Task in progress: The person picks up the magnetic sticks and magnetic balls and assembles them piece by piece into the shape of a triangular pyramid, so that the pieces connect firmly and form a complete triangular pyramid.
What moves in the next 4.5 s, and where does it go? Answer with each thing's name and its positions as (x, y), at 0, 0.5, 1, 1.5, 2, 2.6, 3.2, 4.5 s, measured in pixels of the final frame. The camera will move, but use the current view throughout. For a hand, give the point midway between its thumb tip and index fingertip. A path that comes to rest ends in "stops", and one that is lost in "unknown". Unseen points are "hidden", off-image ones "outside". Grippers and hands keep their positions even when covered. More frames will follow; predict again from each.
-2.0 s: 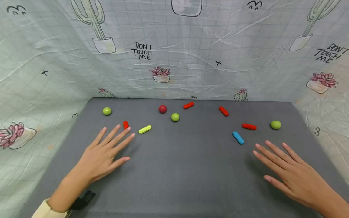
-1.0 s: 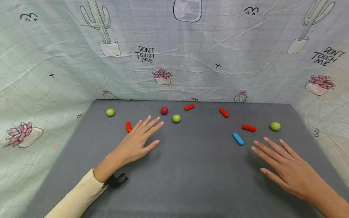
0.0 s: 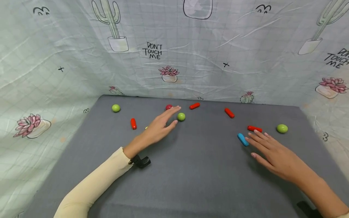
green magnetic ball: (181, 117) (181, 117) (181, 116) (185, 116) (185, 117) (185, 117) (185, 118) (187, 123)
blue magnetic stick: (243, 140) (243, 140) (243, 140) (242, 138) (243, 138) (241, 135) (235, 132) (233, 136)
left hand: (179, 116) (181, 113) (182, 115) (189, 118) (187, 118) (187, 118) (187, 118) (189, 124)
right hand: (248, 149) (246, 143) (247, 140) (244, 140) (243, 139) (240, 135) (234, 132) (232, 139)

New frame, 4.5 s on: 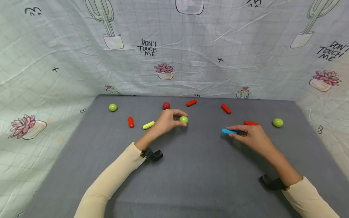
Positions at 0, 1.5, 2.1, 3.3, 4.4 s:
green magnetic ball: (184, 120) (185, 125) (187, 126) (192, 129) (195, 131)
blue magnetic stick: (230, 131) (222, 133) (219, 132) (211, 133) (206, 134)
left hand: (186, 121) (187, 126) (188, 128) (193, 131) (196, 133)
right hand: (228, 134) (220, 134) (217, 134) (209, 135) (205, 136)

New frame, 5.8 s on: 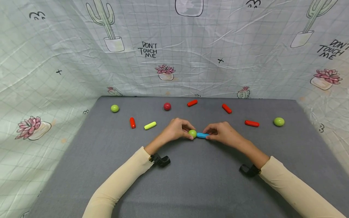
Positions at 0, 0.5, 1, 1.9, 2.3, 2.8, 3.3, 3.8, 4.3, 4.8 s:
yellow-green magnetic stick: (151, 125) (151, 125) (151, 125) (151, 124) (152, 123) (155, 121) (159, 123) (165, 123) (173, 124) (178, 123)
left hand: (193, 135) (193, 135) (177, 121) (151, 125) (153, 124) (156, 122) (160, 122) (167, 121) (174, 123) (179, 122)

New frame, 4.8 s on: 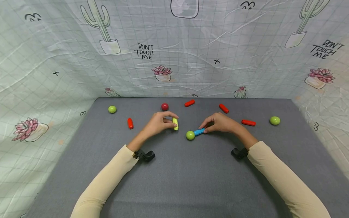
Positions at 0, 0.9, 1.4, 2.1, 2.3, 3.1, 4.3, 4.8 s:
yellow-green magnetic stick: (176, 124) (182, 124) (184, 125) (186, 126) (186, 126) (187, 128) (188, 124) (189, 124)
left hand: (176, 123) (182, 122) (185, 123) (186, 124) (186, 123) (190, 130) (187, 133) (185, 131)

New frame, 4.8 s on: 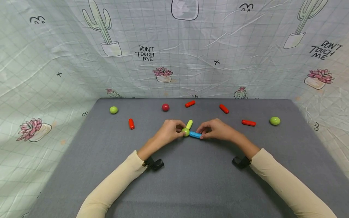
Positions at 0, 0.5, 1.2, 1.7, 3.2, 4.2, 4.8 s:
right hand: (198, 136) (199, 135) (208, 133) (209, 133) (225, 127) (242, 122) (252, 121)

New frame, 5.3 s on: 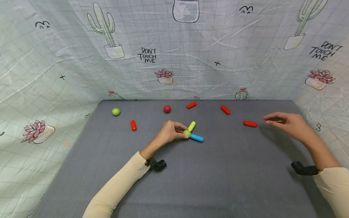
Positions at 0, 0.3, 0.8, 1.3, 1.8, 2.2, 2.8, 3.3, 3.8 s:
right hand: (266, 121) (271, 121) (274, 119) (278, 119) (278, 121) (276, 121) stops

